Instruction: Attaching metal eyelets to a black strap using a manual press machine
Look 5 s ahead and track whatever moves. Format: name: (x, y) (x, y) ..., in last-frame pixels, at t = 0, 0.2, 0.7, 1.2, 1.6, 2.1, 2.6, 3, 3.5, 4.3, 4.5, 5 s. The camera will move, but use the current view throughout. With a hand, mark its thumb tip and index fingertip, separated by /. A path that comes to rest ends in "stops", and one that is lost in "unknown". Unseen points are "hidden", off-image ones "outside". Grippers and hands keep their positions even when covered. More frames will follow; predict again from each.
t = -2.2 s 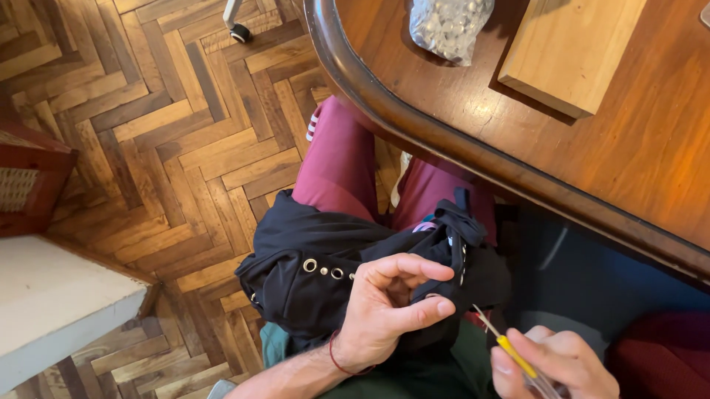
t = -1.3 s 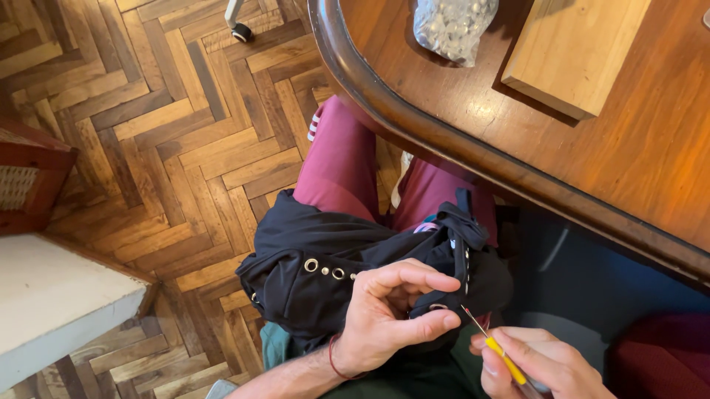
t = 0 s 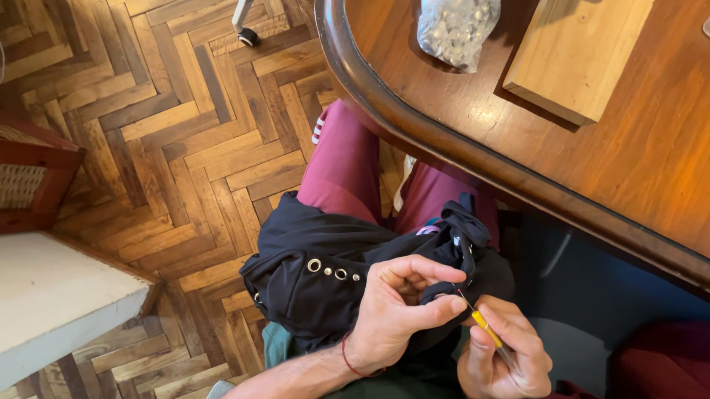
yellow-handled seam ripper: (487, 328) (487, 327) (490, 328) (491, 330) (485, 324) (543, 320) (704, 132) outside stops
black garment with eyelet strap: (364, 274) (363, 273) (364, 272) (365, 273) (366, 274) (365, 279) (369, 274) (365, 256) (385, 267) stops
left hand: (465, 303)/(462, 279) (465, 306)/(461, 281) (465, 307)/(464, 285) (469, 311)/(467, 287) (464, 306)/(464, 281) (452, 301)/(455, 276) (437, 304)/(441, 293) (442, 291)/(447, 272) (442, 267)/(427, 223) outside outside outside
right hand: (481, 330)/(488, 314) (483, 330)/(486, 314) (487, 329)/(488, 318) (488, 331)/(489, 319) (477, 323)/(490, 311) (538, 324)/(529, 300) (681, 128)/(692, 114) (703, 81)/outside outside outside outside outside

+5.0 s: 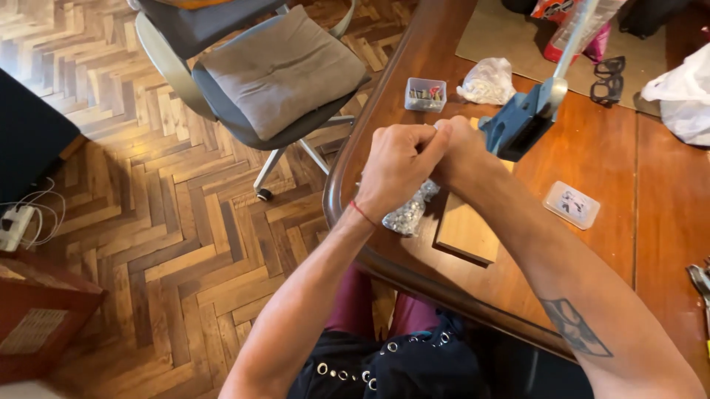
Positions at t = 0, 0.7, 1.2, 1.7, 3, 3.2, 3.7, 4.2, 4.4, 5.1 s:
black garment with eyelet strap: (388, 364) (388, 364) (388, 364) outside outside stops
left hand: (445, 127)/(427, 163) (411, 178)/(412, 136) (392, 163)/(384, 137) (405, 364)/(400, 359) outside/(414, 398) outside/(414, 397) outside/(411, 397) outside/(409, 398) outside outside
right hand: (422, 151)/(426, 156) (419, 153)/(426, 151) (467, 171)/(475, 179) (428, 354)/(424, 346) outside outside/(431, 397) outside/(437, 382) outside/(434, 379) outside/(442, 376) (437, 391)/(416, 378)

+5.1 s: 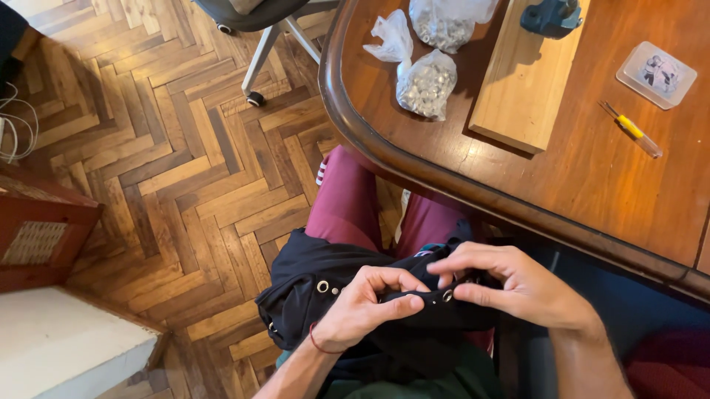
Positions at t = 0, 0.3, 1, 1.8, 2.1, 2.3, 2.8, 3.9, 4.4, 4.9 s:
black garment with eyelet strap: (379, 307) (384, 309) (387, 311) (386, 308) (385, 308) (384, 308) (383, 308) (383, 306) (376, 293) (374, 285)
left hand: (423, 301)/(428, 301) (423, 296)/(428, 300) (429, 297)/(424, 295) (415, 275)/(400, 277) (419, 278)/(400, 279) (435, 297)/(408, 262) (435, 300)/(408, 267) (436, 303)/(435, 287) (422, 331)/(435, 322) (422, 333)/(431, 337)
right hand: (456, 291)/(431, 278) (455, 266)/(445, 290) (446, 293)/(458, 280) (454, 292)/(465, 260) (451, 292)/(462, 261) (446, 294)/(461, 265) (442, 303)/(453, 272) (441, 301)/(444, 295) (437, 329)/(447, 322) (439, 331)/(444, 328)

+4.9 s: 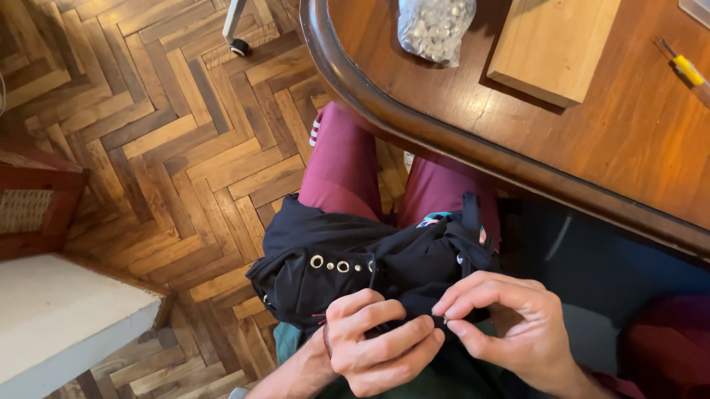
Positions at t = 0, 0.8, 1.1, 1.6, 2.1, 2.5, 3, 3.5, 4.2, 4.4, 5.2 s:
black garment with eyelet strap: (372, 272) (367, 271) (372, 273) (378, 273) (378, 279) (381, 287) (389, 296) (377, 300) (353, 273) (351, 272) (380, 313)
left hand: (427, 331)/(436, 333) (424, 328)/(434, 322) (437, 327)/(439, 322) (435, 328)/(438, 327) (428, 303)/(421, 286) (433, 315)/(439, 275) (447, 306)/(441, 309) (441, 308)/(428, 316) (428, 296)/(415, 304) (424, 290)/(413, 294) (502, 372)/(515, 356)
right hand: (445, 321)/(450, 319) (444, 327)/(447, 317) (442, 335)/(452, 320) (452, 324)/(442, 314) (442, 294)/(433, 296) (453, 291)/(448, 305) (456, 293)/(462, 294) (478, 228)/(474, 215) outside outside (540, 300)/(541, 292)

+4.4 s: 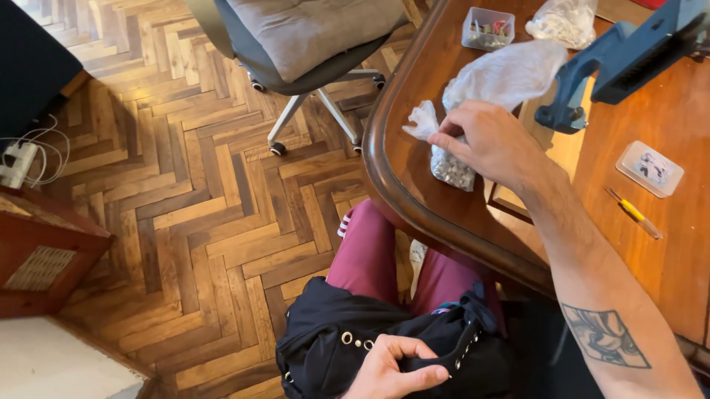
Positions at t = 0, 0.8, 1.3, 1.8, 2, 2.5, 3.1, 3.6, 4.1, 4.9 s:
black garment with eyelet strap: (390, 344) (434, 365) (529, 332) (493, 315) (431, 330) (421, 338) (462, 301) stops
small plastic bag of metal studs: (451, 164) (454, 161) (454, 161) (454, 161) (454, 161) (454, 161) (454, 161) (450, 163) (441, 177) (436, 176)
left hand: (447, 371)/(436, 375) outside (566, 284)/(558, 285) (495, 313)/(491, 315) (450, 372)/(445, 367) (424, 380)/(423, 362) (431, 195)/(429, 194) (437, 145)/(436, 141) (435, 148)/(439, 146) (426, 140)/(430, 138)
right hand: (430, 140)/(445, 145) (551, 379)/(550, 377) (591, 293)/(584, 301) (506, 321)/(510, 323) (466, 378)/(480, 379) (468, 379)/(476, 360) (531, 255)/(534, 241) (446, 138)/(445, 128) (436, 148)/(458, 131) (433, 149)/(452, 131)

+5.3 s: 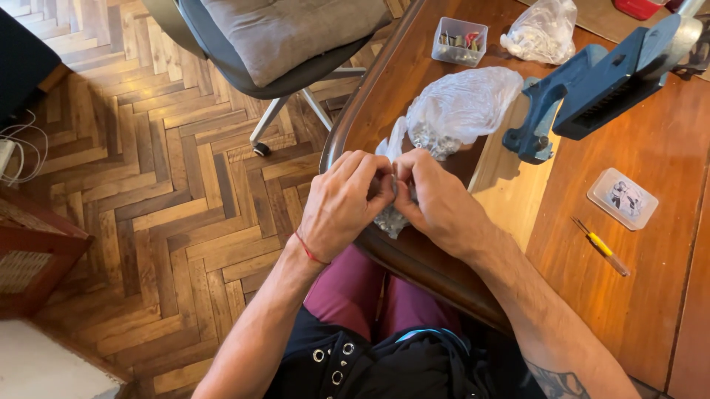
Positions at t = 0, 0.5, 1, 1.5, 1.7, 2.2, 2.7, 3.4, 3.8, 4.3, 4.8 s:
small plastic bag of metal studs: (389, 213) (389, 199) (394, 198) (391, 197) (393, 190) (398, 184) (407, 178) (426, 171) (389, 174) (396, 182) (395, 211)
left hand: (389, 172)/(386, 171) (382, 171)/(382, 174) (394, 167)/(387, 170) (394, 165)/(394, 159) (392, 158)/(393, 155) (404, 162)/(400, 162) (393, 147)/(397, 141) (433, 29)/(441, 31) (439, 53)/(445, 60) (435, 49)/(433, 59) (437, 29)/(432, 61)
right hand: (394, 182)/(402, 176) (396, 183)/(401, 162) (405, 173)/(405, 171) (397, 173)/(403, 166) (403, 173)/(404, 171) (407, 167)/(413, 163) (420, 171)/(424, 152) (521, 44)/(498, 29) (431, 117)/(479, 66) (428, 114)/(447, 118) (497, 85)/(494, 103)

